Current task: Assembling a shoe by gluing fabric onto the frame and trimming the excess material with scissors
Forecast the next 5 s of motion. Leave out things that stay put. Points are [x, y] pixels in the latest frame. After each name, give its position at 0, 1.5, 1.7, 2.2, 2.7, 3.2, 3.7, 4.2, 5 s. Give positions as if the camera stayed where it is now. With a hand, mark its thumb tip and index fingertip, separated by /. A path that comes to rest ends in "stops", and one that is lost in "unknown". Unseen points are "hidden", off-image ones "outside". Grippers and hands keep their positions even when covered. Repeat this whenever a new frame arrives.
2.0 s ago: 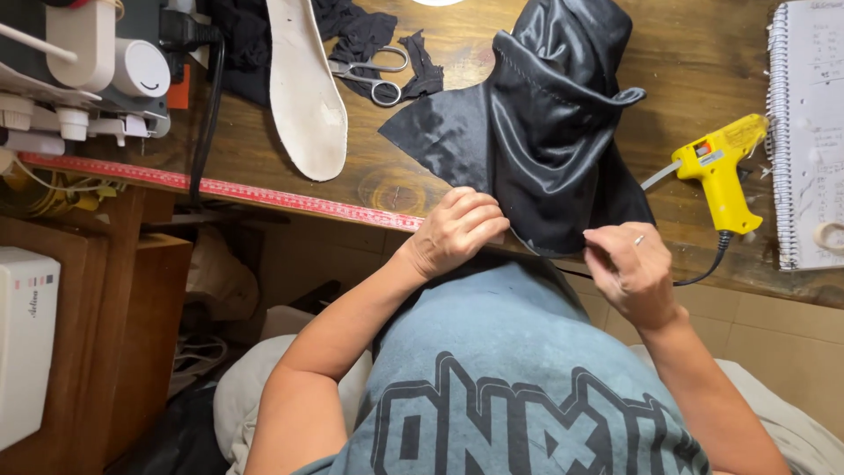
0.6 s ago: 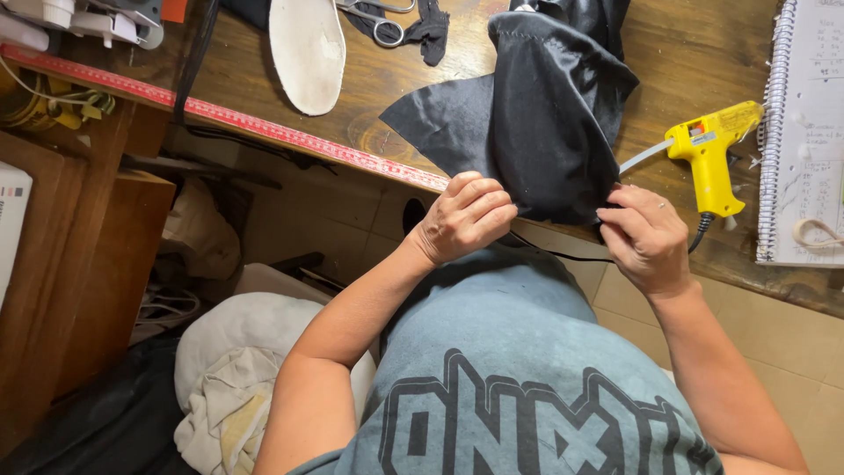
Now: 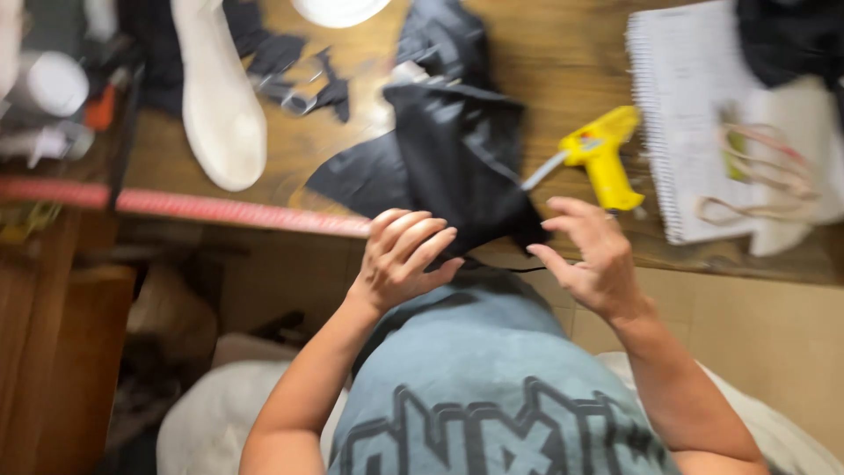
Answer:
black satin-covered shoe with loose fabric flaps: [455, 145] [614, 6] outside outside outside stops
black satin-covered shoe with patterned lining: [798, 37] [798, 37] [798, 37] outside [696, 170] [390, 147] [392, 142] [423, 128] [433, 137]
left hand: [459, 253]/[455, 231] [552, 112]/[577, 86] outside [612, 31]/outside [533, 163]/[526, 53] [358, 207]/[323, 122] [436, 172]/[421, 107] [414, 182]/[398, 110] [429, 125]/[432, 94]
right hand: [540, 236]/[545, 223] [726, 265]/[736, 252] outside outside unknown

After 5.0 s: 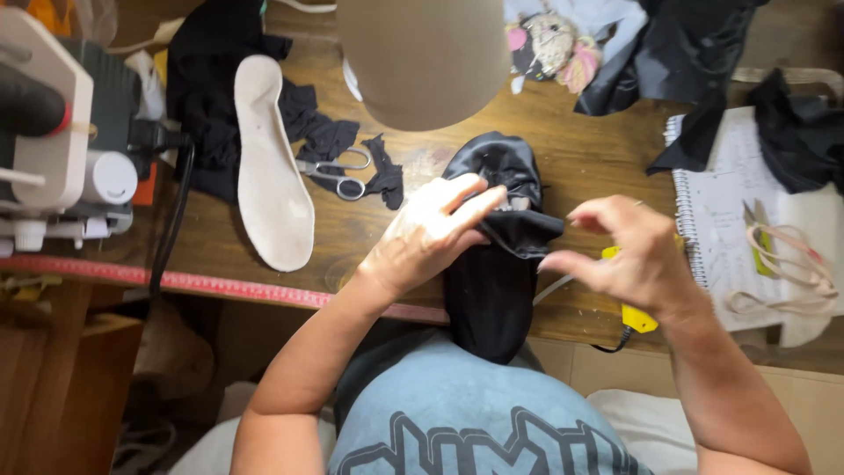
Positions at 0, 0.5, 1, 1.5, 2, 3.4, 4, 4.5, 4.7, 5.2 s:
black satin-covered shoe with loose fabric flaps: [686, 53] [686, 53] [686, 53] [686, 53] [686, 53] [702, 20] [657, 99] [646, 106] stops
black satin-covered shoe with patterned lining: [494, 248] [480, 233] [480, 239] [476, 242] [484, 241] [505, 215] [490, 235] [482, 241] [457, 218] [446, 233]
left hand: [485, 229]/[494, 206] [462, 247]/[473, 244] [449, 175]/[464, 162] [480, 154]/[483, 152] [482, 196]/[473, 164] [493, 159]/[482, 131] [482, 268]/[474, 258] [487, 179]/[479, 147] [489, 164]/[496, 147] [562, 140]/[525, 134]
right hand: [545, 257]/[575, 220] [553, 264]/[551, 262] [597, 177]/[596, 169] [540, 188]/[557, 138] [712, 67]/[728, 63] outside [693, 19]/[713, 11] [512, 228]/[545, 183] [489, 267]/[519, 220] [537, 192]/[556, 183]

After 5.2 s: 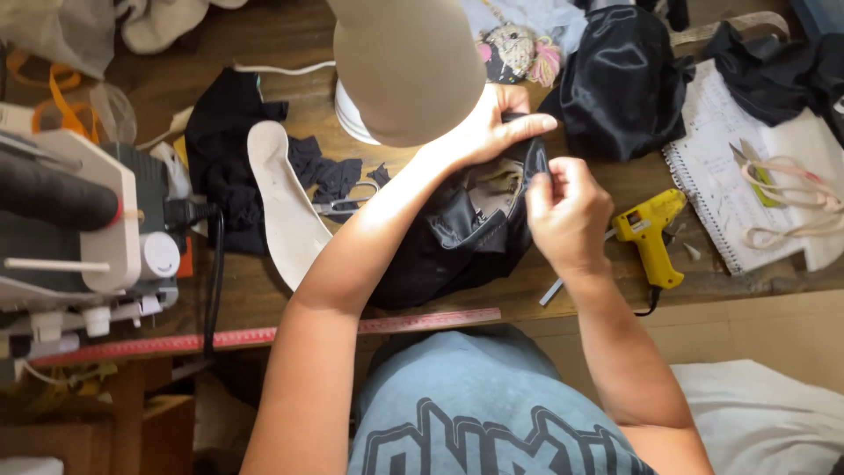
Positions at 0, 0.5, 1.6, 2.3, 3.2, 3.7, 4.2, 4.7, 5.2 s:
black satin-covered shoe with loose fabric flaps: [620, 79] [620, 79] [620, 79] [643, 65] [600, 42] stops
black satin-covered shoe with patterned lining: [468, 231] [466, 243] [477, 246] [473, 247] [472, 236] [475, 225] [470, 234] stops
white foam sheet: [807, 172] [807, 172] [807, 172] [807, 172] [807, 172] [825, 171] outside [540, 251] [517, 252]
left hand: [551, 124]/[517, 128] [516, 153]/[501, 146] [475, 162]/[478, 147] [471, 161]/[470, 140] [471, 149]/[470, 130] [441, 160]/[446, 148] [420, 231]/[428, 244] [460, 250]/[448, 236] [448, 228]/[449, 227]
right hand: [540, 177]/[555, 164] [551, 185]/[550, 174] [489, 154]/[491, 155] [552, 103]/[583, 48] [778, 112]/[775, 98] [813, 159]/[843, 149] [824, 181]/[839, 148] [561, 243]/[542, 227] [546, 230]/[531, 207]

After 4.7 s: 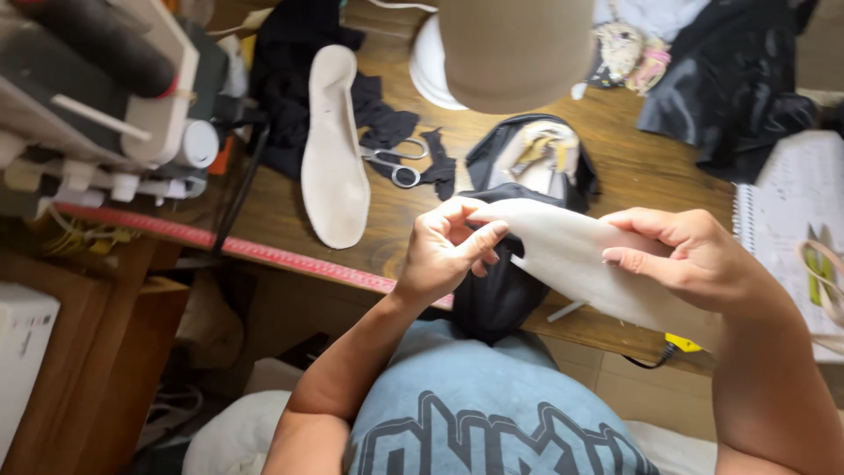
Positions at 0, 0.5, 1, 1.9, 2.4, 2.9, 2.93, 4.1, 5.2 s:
white foam sheet: [593, 261] [573, 253] [603, 177] [594, 157] [591, 153] [594, 121] [586, 122] [464, 105] [455, 120]
left hand: [504, 232]/[495, 215] [502, 204]/[502, 205] [528, 124]/[521, 135] [514, 120]/[502, 137] [530, 111]/[519, 120] [496, 111]/[495, 80] [494, 113]/[498, 64] [458, 119]/[441, 112] [445, 132]/[446, 132]
right hand: [612, 262]/[596, 239] [601, 243]/[593, 214] [618, 147]/[621, 143] [609, 138]/[626, 134] [595, 156]/[612, 139] [662, 147]/[676, 110] [652, 144]/[665, 109] [580, 130]/[585, 125] [564, 131]/[578, 135]

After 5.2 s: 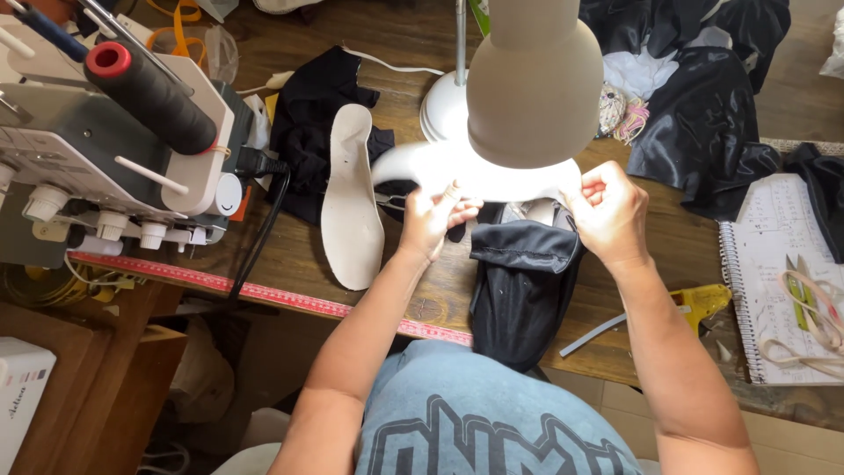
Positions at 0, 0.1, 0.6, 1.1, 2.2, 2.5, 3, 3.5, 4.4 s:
white foam sheet: [475, 174] [475, 171] [466, 164] [462, 176] [491, 191] [480, 217] [467, 283] [397, 265] [351, 200]
left hand: [459, 182]/[457, 182] [471, 191]/[466, 210] [567, 156]/[543, 159] [575, 164]/[557, 164] [542, 163]/[534, 159] [522, 158]/[516, 154] [468, 227]/[481, 222] [425, 221]/[422, 205] [325, 236]/[322, 237]
right hand: [570, 182]/[583, 185] [570, 181]/[582, 185] [573, 177]/[583, 161] [568, 193]/[581, 160] [560, 180]/[584, 183] [558, 177]/[579, 171] [506, 250]/[495, 252] [426, 267]/[426, 247] [406, 217]/[401, 208]

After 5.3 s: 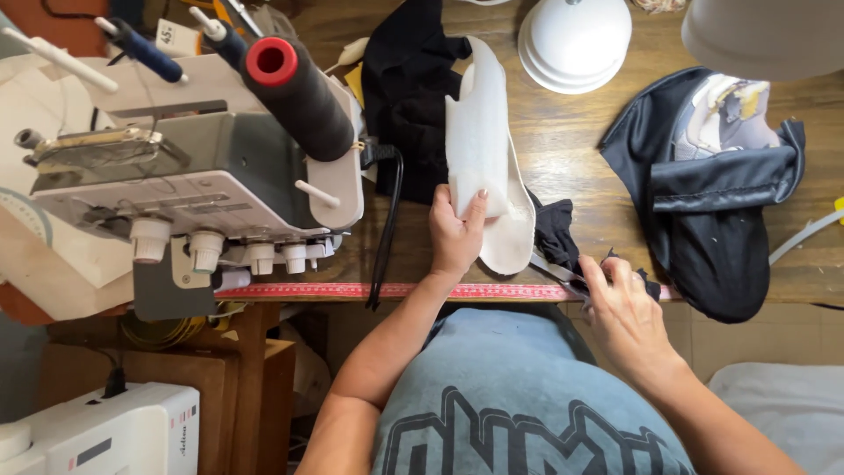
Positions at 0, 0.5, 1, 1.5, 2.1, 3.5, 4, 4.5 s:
white foam sheet: [477, 139] [451, 126] [485, 109] [527, 119] [535, 130] [528, 188] [519, 213] [626, 193]
metal scissors: [567, 276] [639, 193] [558, 261] [559, 260] [570, 256] [576, 218] [594, 245] outside
small black fabric scrap: [557, 235] [570, 215] [587, 263] [587, 263] [587, 263] [587, 263] [587, 263] hidden
left hand: [481, 190]/[465, 197] [457, 179]/[446, 181] [495, 171]/[487, 176] [522, 185]/[513, 191] [532, 184]/[519, 196] [537, 196]/[532, 185] [525, 234]/[531, 197] [644, 233]/[614, 243]
right hand: [601, 309]/[587, 265] [598, 262]/[634, 219] [543, 317]/[543, 273] [533, 295]/[536, 253] [543, 301]/[554, 291] [564, 267]/[572, 260] [563, 265]/[580, 230] [817, 277]/[838, 250]

